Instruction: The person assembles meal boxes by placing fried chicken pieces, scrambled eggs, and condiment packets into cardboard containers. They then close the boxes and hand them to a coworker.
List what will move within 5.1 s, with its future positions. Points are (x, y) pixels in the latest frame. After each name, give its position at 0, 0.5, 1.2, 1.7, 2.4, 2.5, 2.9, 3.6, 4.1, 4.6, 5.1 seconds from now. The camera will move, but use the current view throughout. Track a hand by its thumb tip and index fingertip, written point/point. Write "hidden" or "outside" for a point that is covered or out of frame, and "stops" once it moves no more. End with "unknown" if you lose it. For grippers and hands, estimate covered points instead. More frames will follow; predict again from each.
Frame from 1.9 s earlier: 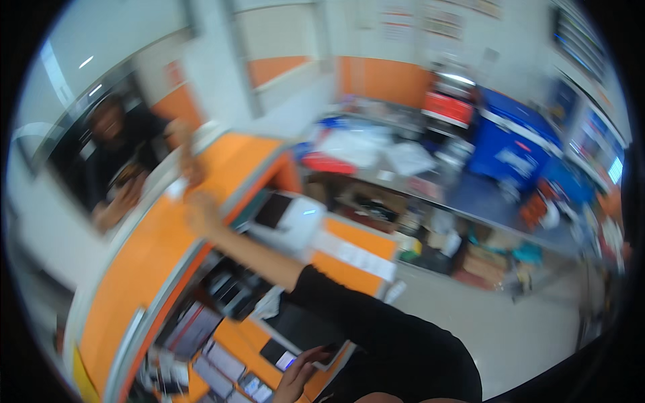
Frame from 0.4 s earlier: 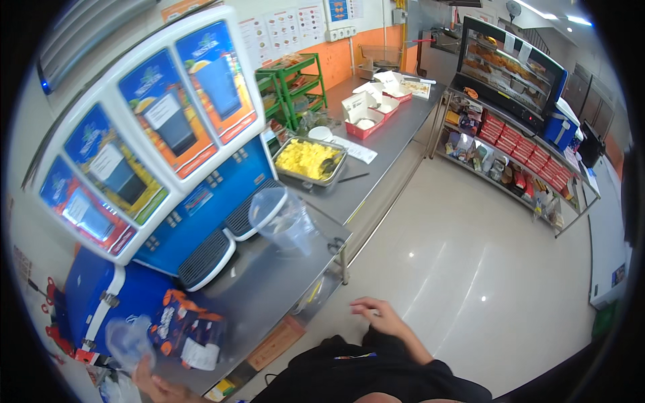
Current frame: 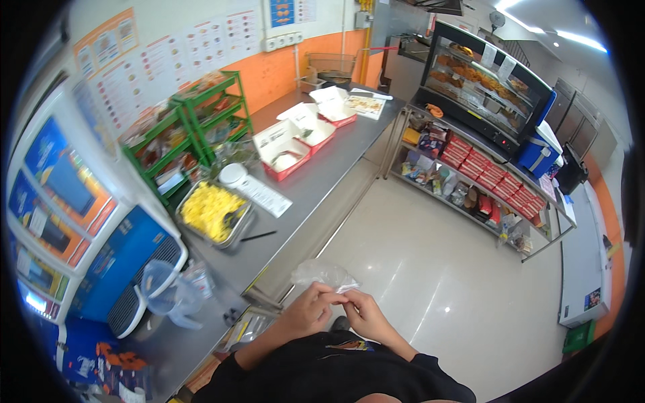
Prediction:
short white paper receipt: (489, 54) (489, 54) (489, 54) (489, 54) (489, 54) (492, 57) (480, 66) (364, 145) (358, 140) (360, 135) (360, 135)
left hand: (328, 307)/(341, 297) (405, 194)/(410, 184) (450, 146)/(450, 145) (464, 136)/(464, 136) (486, 67)/(483, 59) (490, 60)/(485, 53) (475, 67)/(477, 60) (360, 154)/(357, 146) (359, 148)/(352, 142) (355, 132)/(350, 132) (180, 150)/(176, 144)
right hand: (344, 304)/(333, 297) (423, 183)/(411, 180) (454, 132)/(438, 134) (465, 122)/(452, 122) (481, 122)/(477, 130) (480, 123)/(475, 129) (472, 118)/(464, 119) (355, 126)/(351, 122) (356, 124)/(357, 124) (367, 122)/(369, 124) (367, 138)/(371, 141)

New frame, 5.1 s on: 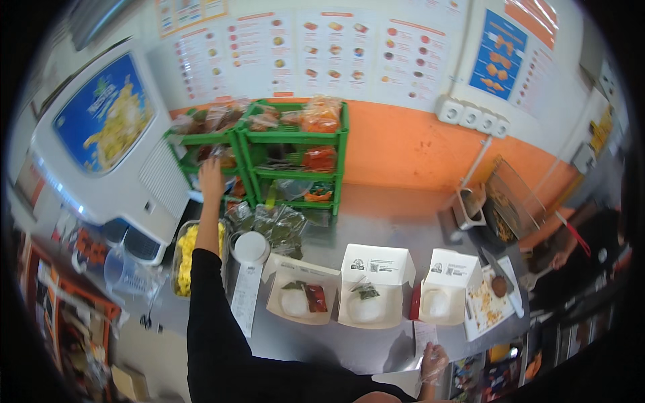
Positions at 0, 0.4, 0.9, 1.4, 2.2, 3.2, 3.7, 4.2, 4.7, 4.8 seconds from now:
small orange-brown sauce packet: hidden (192, 166) (420, 296) hidden hidden (440, 288) stops
small round fried chicken piece: hidden hidden hidden hidden hidden (517, 314) (445, 303) (453, 305) stops
left hand: (219, 170)/(219, 161) (187, 165)/(185, 160) (425, 294)/(426, 289) (432, 285)/(432, 284) (428, 290)/(422, 283) (418, 313)/(420, 301) (408, 317)/(410, 301) (407, 315)/(410, 300) (453, 323)/(453, 313) (461, 325)/(462, 317)
right hand: (429, 345)/(429, 351) (414, 353)/(413, 359) (529, 345)/(532, 345) (582, 322)/(586, 317) unknown

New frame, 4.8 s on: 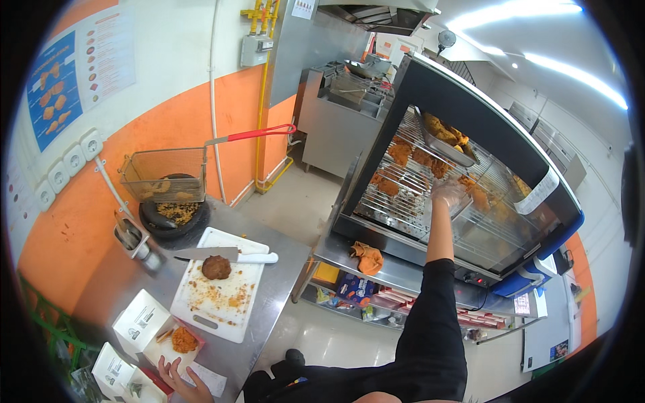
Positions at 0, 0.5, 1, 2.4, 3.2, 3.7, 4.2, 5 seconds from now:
fried chicken piece: hidden hidden (219, 317) (149, 388) stops
left hand: (188, 366)/(178, 360) (198, 374)/(189, 366) outside outside/(125, 402) (168, 398)/(149, 400) unknown
right hand: (438, 180)/(458, 178) (441, 176)/(452, 176) (235, 306)/(216, 292) (334, 262)/(338, 260) (396, 152)/(403, 141) outside/(175, 400) outside outside

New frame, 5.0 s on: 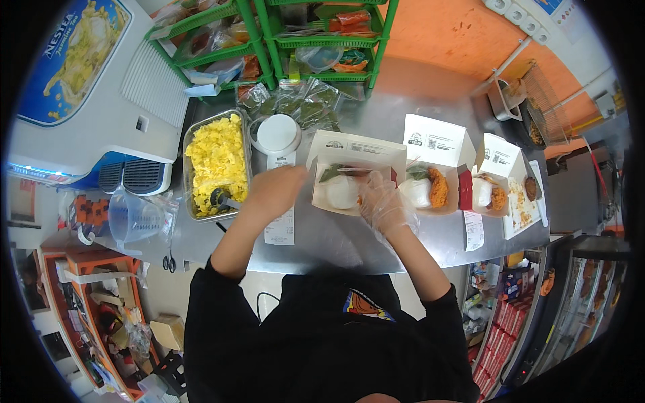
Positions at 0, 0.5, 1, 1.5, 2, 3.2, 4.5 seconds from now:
green and orange plastic bag: (352, 60) (352, 60) (352, 60) (347, 67) (347, 73) (342, 68) (362, 114)
left hand: (298, 182)/(301, 176) (287, 257)/(282, 235) (292, 203)/(300, 194) (334, 68)/(341, 65) (338, 71)/(339, 63) (335, 90)/(334, 79) (342, 116)/(350, 88)
right hand: (364, 199)/(368, 191) (365, 195)/(367, 179) (363, 205)/(373, 181) (352, 75)/(349, 73) (336, 63)/(344, 53) (361, 72)/(358, 63) (389, 105)/(389, 95)

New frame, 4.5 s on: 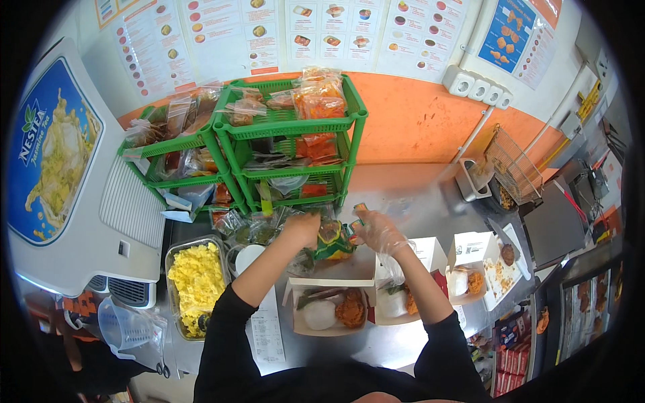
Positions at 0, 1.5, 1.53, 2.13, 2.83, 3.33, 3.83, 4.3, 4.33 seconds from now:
green and orange plastic bag: (333, 240) (324, 250) (324, 249) (318, 238) stops
small colorful condiment packet: (357, 231) (352, 243) (352, 242) (438, 244) (395, 285) hidden hidden hidden hidden
dark serving scoop: (206, 321) (206, 321) (206, 321) (206, 321) (206, 321) (206, 321) (206, 321) (226, 311) (227, 310)
left hand: (314, 244)/(319, 213) (332, 250)/(334, 241) (332, 250)/(334, 241) (383, 283)/(373, 280) (382, 316)/(383, 306) (321, 386)/(327, 372) (187, 331)/(177, 315) (196, 330)/(178, 310) (196, 330)/(178, 310)
right hand: (358, 229)/(358, 217) (362, 251)/(362, 243) (363, 250)/(362, 243) (429, 245)/(428, 240) (393, 290)/(401, 287) (378, 288)/(383, 276) (216, 332)/(224, 326) (230, 328)/(233, 325) (229, 328)/(232, 325)

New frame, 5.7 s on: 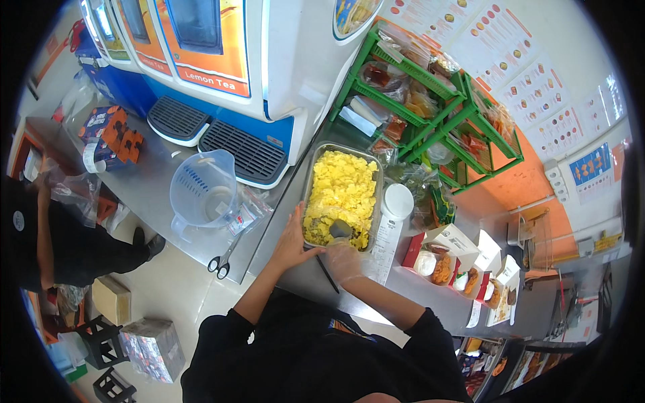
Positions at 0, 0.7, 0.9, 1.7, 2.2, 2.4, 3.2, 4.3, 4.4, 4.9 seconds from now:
dark serving scoop: (341, 230) (318, 217) (313, 225) (312, 227) (377, 239) (430, 262) (415, 261) (337, 220) stops
left hand: (324, 251)/(297, 205) (319, 248)/(301, 205) (318, 247)/(300, 205) (322, 254)/(301, 206) (307, 247)/(294, 207) (364, 250)/(363, 221) (399, 254)/(399, 239) (318, 232)/(324, 211) (320, 249)/(333, 231) (314, 279)/(321, 274)
right hand: (330, 251)/(333, 250) (317, 245)/(320, 240) (319, 251)/(320, 247) (333, 244)/(327, 239) (390, 254)/(384, 262) (430, 281)/(422, 280) (402, 282)/(412, 274) (359, 247)/(361, 247) (382, 259)/(381, 264) (375, 264)/(383, 262)

